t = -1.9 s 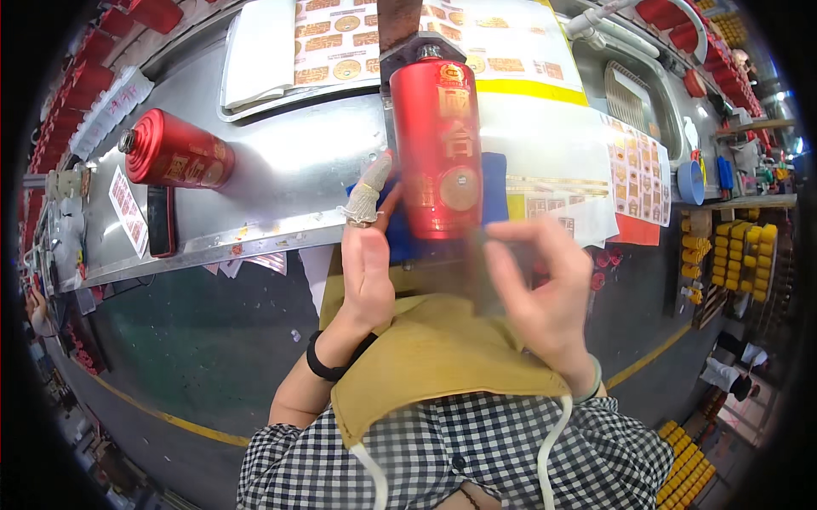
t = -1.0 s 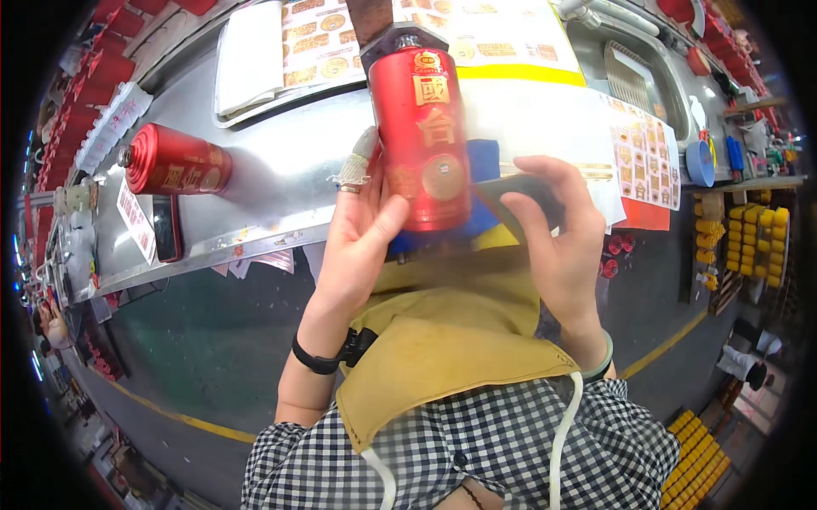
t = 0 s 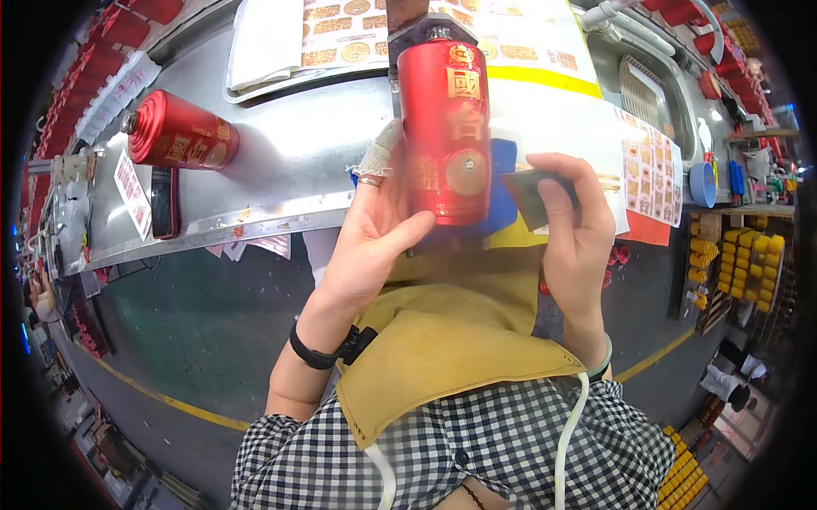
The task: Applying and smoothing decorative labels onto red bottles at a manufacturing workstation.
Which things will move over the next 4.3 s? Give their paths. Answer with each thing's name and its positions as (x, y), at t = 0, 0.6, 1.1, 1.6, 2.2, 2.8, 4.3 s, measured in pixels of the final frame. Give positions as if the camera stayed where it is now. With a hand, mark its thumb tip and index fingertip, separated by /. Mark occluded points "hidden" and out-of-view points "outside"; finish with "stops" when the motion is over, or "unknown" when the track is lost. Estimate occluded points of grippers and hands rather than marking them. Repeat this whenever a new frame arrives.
dark flat squeegee: (532, 198) (526, 209) (521, 218) (481, 244) (469, 246) (514, 226) (515, 213)
left hand: (436, 220)/(402, 124) (425, 211)/(420, 164) (425, 214)/(425, 174) (429, 219)/(416, 173) (420, 205)/(386, 132) (445, 201)/(401, 115) (446, 231)/(430, 180)

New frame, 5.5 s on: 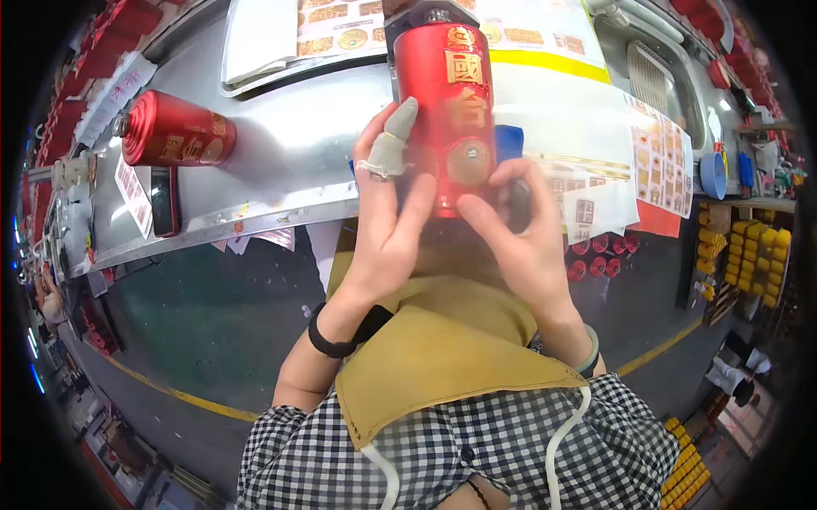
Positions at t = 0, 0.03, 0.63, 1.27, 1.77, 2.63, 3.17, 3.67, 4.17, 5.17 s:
dark flat squeegee: (516, 205) (515, 205) (522, 230) (484, 233) (533, 232) (539, 222) (469, 215) (458, 144) (463, 225) (475, 257)
left hand: (444, 194)/(405, 105) (440, 192)/(403, 108) (443, 205)/(398, 130) (444, 206)/(402, 136) (434, 208)/(425, 159) (426, 203)/(453, 200) (437, 198)/(410, 123) (426, 202)/(389, 123) (435, 204)/(391, 120) (415, 207)/(417, 189)
right hand: (458, 203)/(490, 186) (458, 203)/(491, 185) (515, 216)/(530, 189) (477, 226)/(487, 210) (534, 210)/(542, 196) (543, 200)/(548, 184) (489, 186)/(487, 165) (481, 176)/(473, 166) (498, 210)/(490, 196) (504, 240)/(496, 238)

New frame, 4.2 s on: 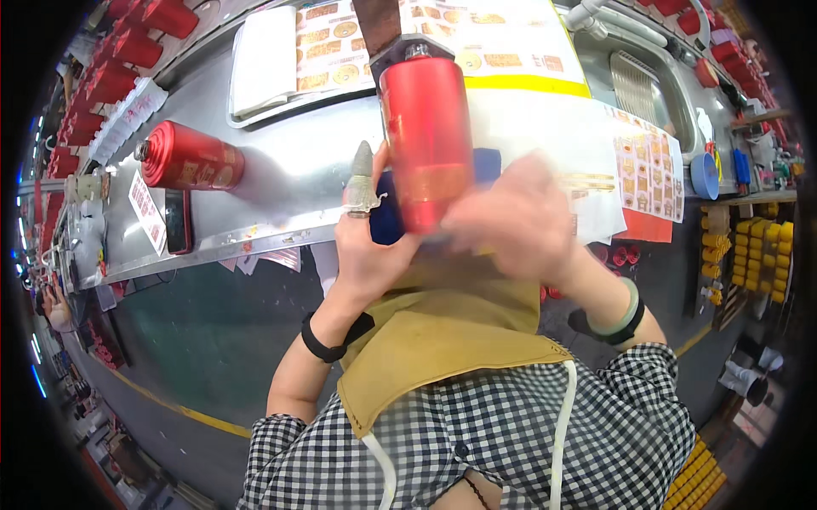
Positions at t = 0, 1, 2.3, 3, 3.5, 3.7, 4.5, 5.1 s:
dark flat squeegee: (440, 238) (457, 269) hidden (435, 242) (463, 205) (463, 264) (510, 194) (395, 50)
left hand: (423, 223)/(378, 149) (406, 226)/(404, 209) (435, 213)/(385, 152) (423, 224)/(387, 161) (420, 217)/(381, 152) (418, 219)/(377, 153) (412, 199)/(388, 137) (458, 238)/(371, 137)
right hand: (473, 224)/(462, 211) (485, 252)/(474, 250) (436, 223)/(429, 212) (465, 246)/(450, 245) (485, 219)/(479, 210) (479, 255)/(478, 248) (509, 194)/(515, 178) (437, 76)/(429, 60)

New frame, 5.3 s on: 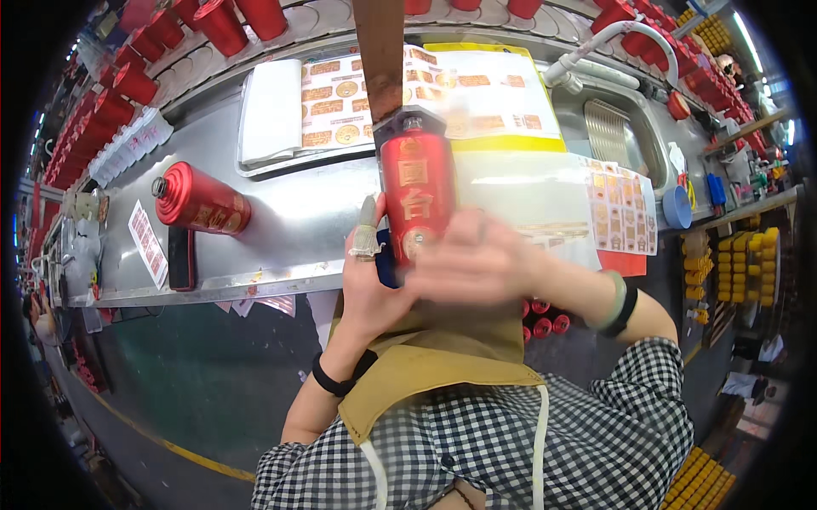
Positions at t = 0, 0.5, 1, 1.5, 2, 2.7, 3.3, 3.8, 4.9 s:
dark flat squeegee: (406, 273) (480, 90) (465, 146) (492, 248) hidden hidden hidden hidden (519, 276)
thin gold decal strip: hidden hidden hidden hidden (506, 229) (502, 227) (497, 213) (501, 214) (449, 279)
left hand: (434, 268)/(375, 198) (434, 253)/(392, 173) (423, 275)/(402, 178) (420, 268)/(383, 201) (433, 271)/(385, 206) (439, 272)/(381, 205) (437, 271)/(379, 207) (428, 269)/(384, 209) (416, 284)/(380, 214)
right hand: (434, 265)/(420, 262) (477, 95)/(482, 77) (467, 154)/(465, 141) (488, 257)/(487, 235) (519, 218)/(537, 216) (508, 221)/(515, 213) (514, 214)/(524, 207) (528, 218)/(535, 212) (483, 274)/(482, 275)

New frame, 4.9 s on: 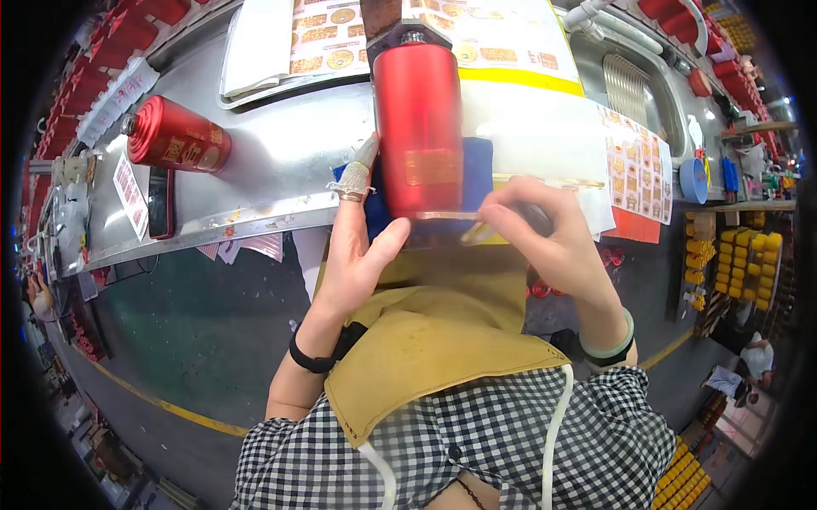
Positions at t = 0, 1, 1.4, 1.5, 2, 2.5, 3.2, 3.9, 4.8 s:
red bottle with gold lettering: (420, 127) (417, 127) (418, 126) (415, 125) (415, 128) (417, 129) (401, 125) (404, 126) (415, 124)
dark flat squeegee: (530, 219) (519, 214) (515, 213) (515, 212) (515, 212) (519, 221) (493, 211) (494, 214) (513, 212)
thin gold decal strip: (447, 215) (453, 213) (455, 210) (446, 212) (438, 216) (435, 218) (419, 213) (419, 213) (443, 214)
left hand: (407, 221)/(370, 139) (417, 223)/(410, 203) (413, 214)/(415, 216) (409, 212)/(415, 214) (401, 219)/(381, 191) (411, 224)/(383, 195) (373, 209)/(366, 182) (383, 208)/(373, 183) (416, 213)/(404, 189)
right hand: (487, 213)/(486, 214) (484, 209)/(483, 213) (479, 207)/(480, 209) (477, 206)/(478, 207) (474, 213)/(479, 211) (469, 224)/(478, 220) (459, 214)/(464, 208) (457, 217)/(464, 213) (475, 210)/(481, 211)

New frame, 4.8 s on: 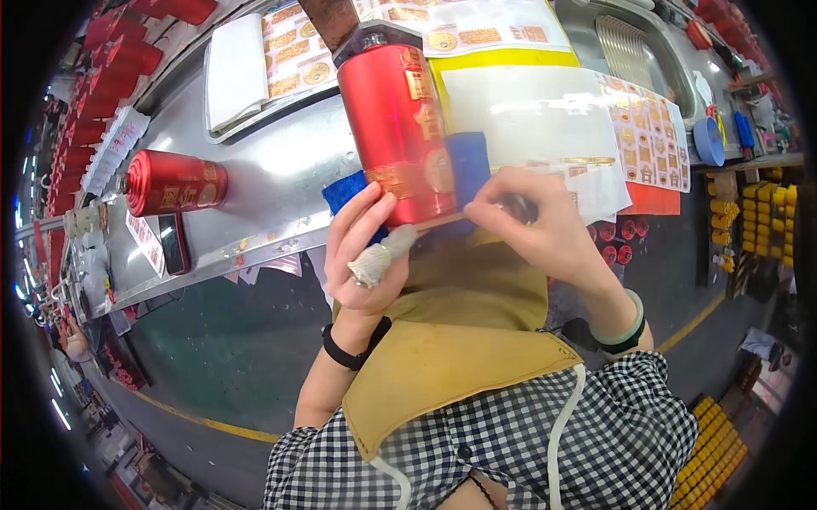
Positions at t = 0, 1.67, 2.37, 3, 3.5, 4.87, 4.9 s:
dark flat squeegee: (514, 208) (507, 208) (508, 208) (506, 208) (504, 207) (493, 213) (493, 213)
right hand: (473, 212)/(481, 211) (462, 214)/(473, 213) (464, 213)/(473, 213) (461, 212)/(472, 211) (460, 212)/(470, 209) (449, 214)/(462, 212) (449, 215)/(462, 212)

